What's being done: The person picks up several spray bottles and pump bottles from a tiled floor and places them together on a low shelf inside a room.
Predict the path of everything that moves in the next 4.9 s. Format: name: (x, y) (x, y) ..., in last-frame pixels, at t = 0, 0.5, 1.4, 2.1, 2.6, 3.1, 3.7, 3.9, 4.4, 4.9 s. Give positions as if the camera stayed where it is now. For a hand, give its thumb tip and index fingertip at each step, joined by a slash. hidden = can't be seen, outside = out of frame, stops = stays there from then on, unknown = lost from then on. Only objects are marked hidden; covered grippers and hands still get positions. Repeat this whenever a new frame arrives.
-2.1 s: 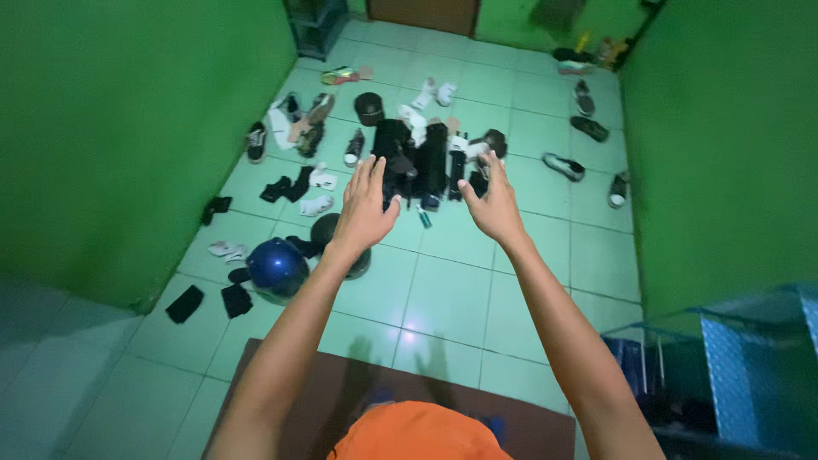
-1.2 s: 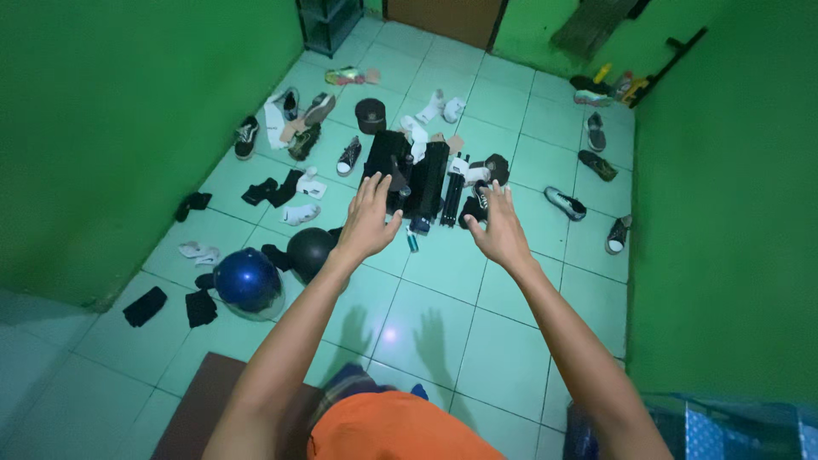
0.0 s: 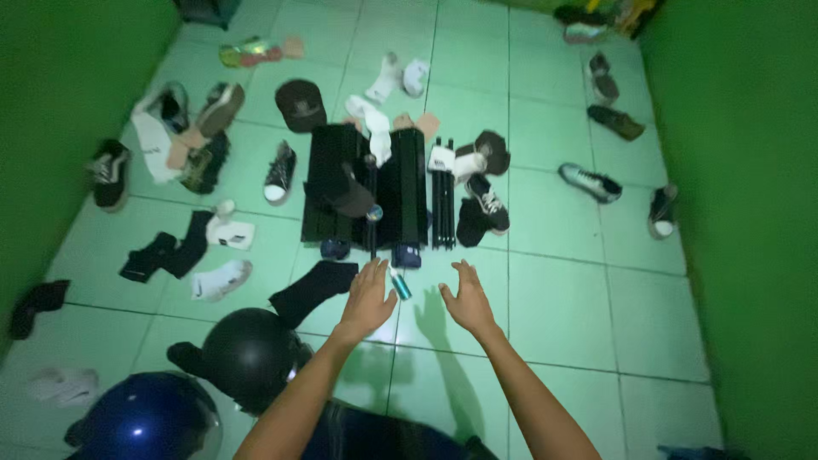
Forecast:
teal pump bottle with white top: (400, 286) (400, 286) (408, 281) (415, 282) (428, 259) (491, 246) (689, 304) outside hidden hidden
left hand: (393, 292)/(384, 260) (398, 284)/(392, 261) (403, 284)/(396, 264) (402, 279)/(392, 261) (430, 273)/(418, 253) (494, 263)/(476, 231) (627, 306)/(605, 244) (706, 408)/(701, 328) outside unknown
right hand: (442, 287)/(455, 264) (422, 289)/(433, 274) (411, 298)/(418, 288) (420, 295)/(426, 289) (428, 278)/(438, 266) (485, 282)/(494, 262) (673, 312)/(668, 295) (807, 405)/(798, 372) outside unknown

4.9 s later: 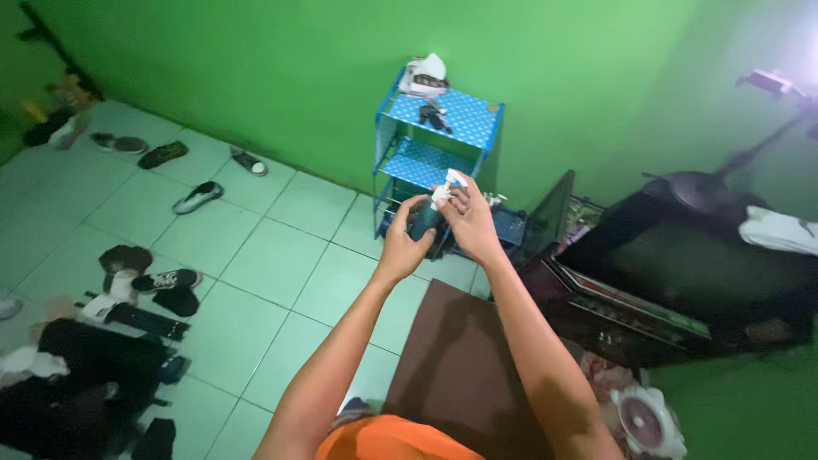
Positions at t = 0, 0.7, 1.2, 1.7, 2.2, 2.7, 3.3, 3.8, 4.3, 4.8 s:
teal pump bottle with white top: (428, 212) (488, 180) (498, 156) (531, 151) (551, 151) (542, 157) (515, 194) (500, 211) stops
left hand: (435, 230)/(425, 197) (488, 200)/(482, 174) (494, 176)/(495, 152) (531, 168)/(527, 148) (548, 166)/(546, 149) (538, 165)/(535, 152) (507, 202)/(506, 189) (489, 216)/(488, 205) (490, 218)/(489, 212) (490, 223)/(488, 215)
right hand: (439, 201)/(448, 172) (514, 161)/(510, 148) (525, 136)/(532, 125) (552, 132)/(556, 124) (556, 153)/(560, 139) (542, 167)/(551, 153) (512, 200)/(520, 192) (497, 216)/(506, 208) (495, 213)/(505, 205) (494, 219)/(500, 211)

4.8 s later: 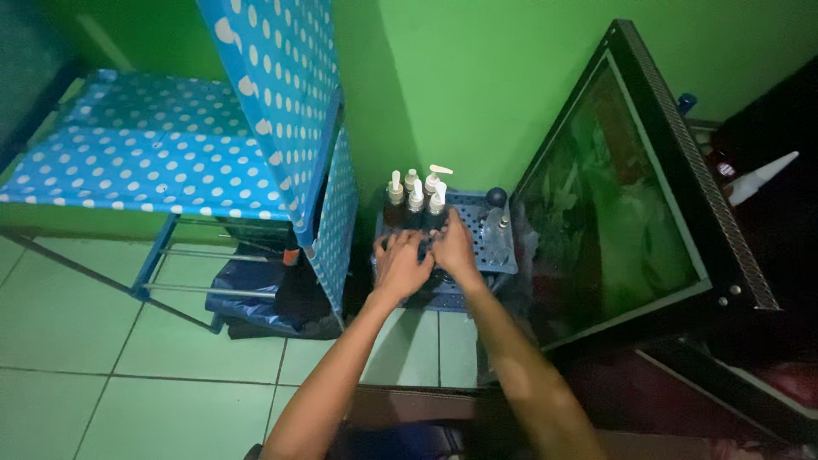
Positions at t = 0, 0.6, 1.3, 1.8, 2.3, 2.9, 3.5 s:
left hand: (430, 254)/(423, 235) (430, 253)/(423, 236) (421, 241)/(409, 223) (441, 153)/(425, 126) unknown
right hand: (438, 232)/(446, 214) (437, 230)/(446, 213) (443, 233)/(454, 216) (449, 181)/(454, 171) unknown

